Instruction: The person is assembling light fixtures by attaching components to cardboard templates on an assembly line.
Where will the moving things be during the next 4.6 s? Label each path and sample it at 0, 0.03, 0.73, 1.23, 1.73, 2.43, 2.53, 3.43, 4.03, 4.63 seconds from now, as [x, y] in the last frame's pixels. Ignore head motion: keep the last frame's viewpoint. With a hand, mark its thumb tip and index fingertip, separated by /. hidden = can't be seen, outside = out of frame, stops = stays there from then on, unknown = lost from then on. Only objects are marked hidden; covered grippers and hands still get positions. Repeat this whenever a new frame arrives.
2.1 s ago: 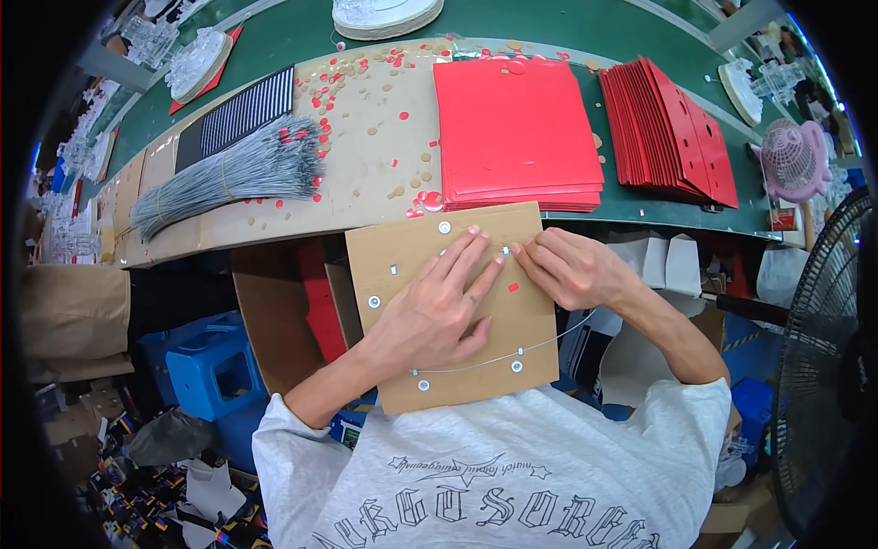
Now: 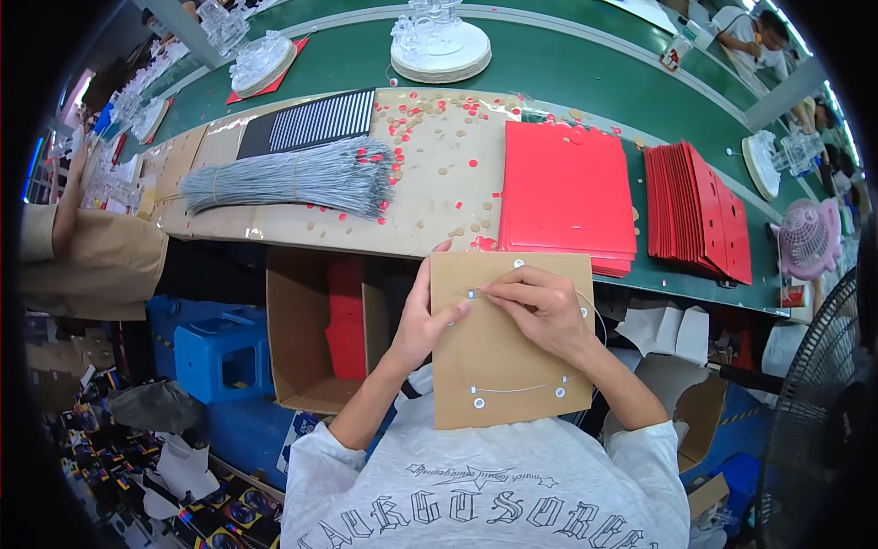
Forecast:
brown cardboard template: [512, 340] [512, 341] [511, 343] [511, 342] [510, 340] [510, 337] [511, 339] [508, 336] [499, 331] [480, 335]
thin silver wire tie: [521, 388] [522, 390] [518, 394] [517, 397] [516, 392] [517, 388] [517, 390] [512, 386] [502, 388] [488, 394]
left hand: [461, 297]/[445, 243] [464, 301]/[447, 243] [461, 304]/[451, 251] [467, 306]/[459, 280] [464, 309]/[456, 272] [465, 305]/[457, 267] [464, 308]/[465, 279] [441, 274]/[438, 285] [444, 303]/[446, 309] [431, 293]/[425, 270]
right hand: [495, 297]/[486, 291] [494, 297]/[485, 291] [510, 316]/[485, 293] [518, 320]/[492, 296] [511, 314]/[489, 296] [507, 313]/[487, 294] [508, 316]/[490, 297] [555, 375]/[568, 338] [491, 331]/[494, 274] [504, 277]/[508, 236]

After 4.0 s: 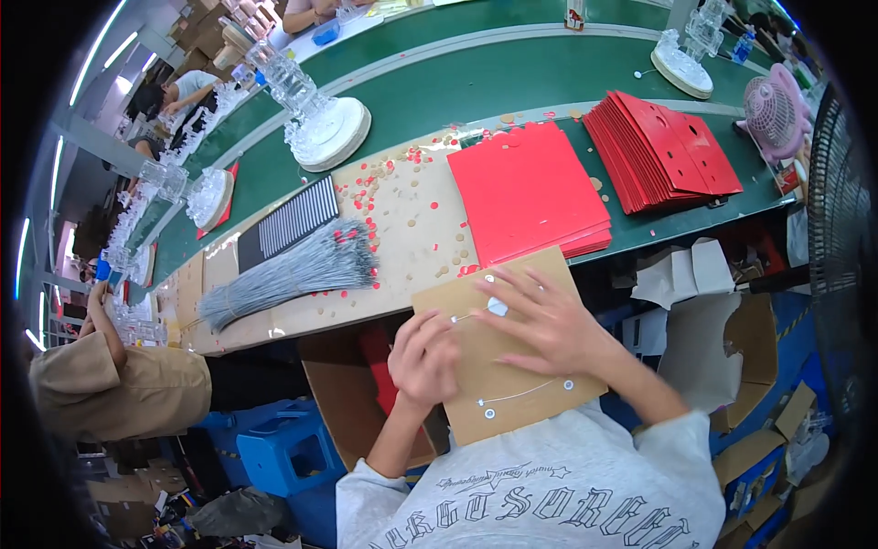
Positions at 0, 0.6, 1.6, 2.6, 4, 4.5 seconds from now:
thin silver wire tie: [524, 393] [520, 403] [535, 404] stops
left hand: [446, 336]/[452, 340] [439, 331]/[426, 313] [483, 316]/[478, 307] [490, 325]/[479, 312] [492, 317]/[487, 303] [479, 323]/[487, 305]
right hand: [501, 345]/[482, 295] [498, 293]/[487, 257] [507, 309]/[498, 304] [517, 303]/[509, 300] [509, 307]/[508, 301] [500, 321]/[509, 306]

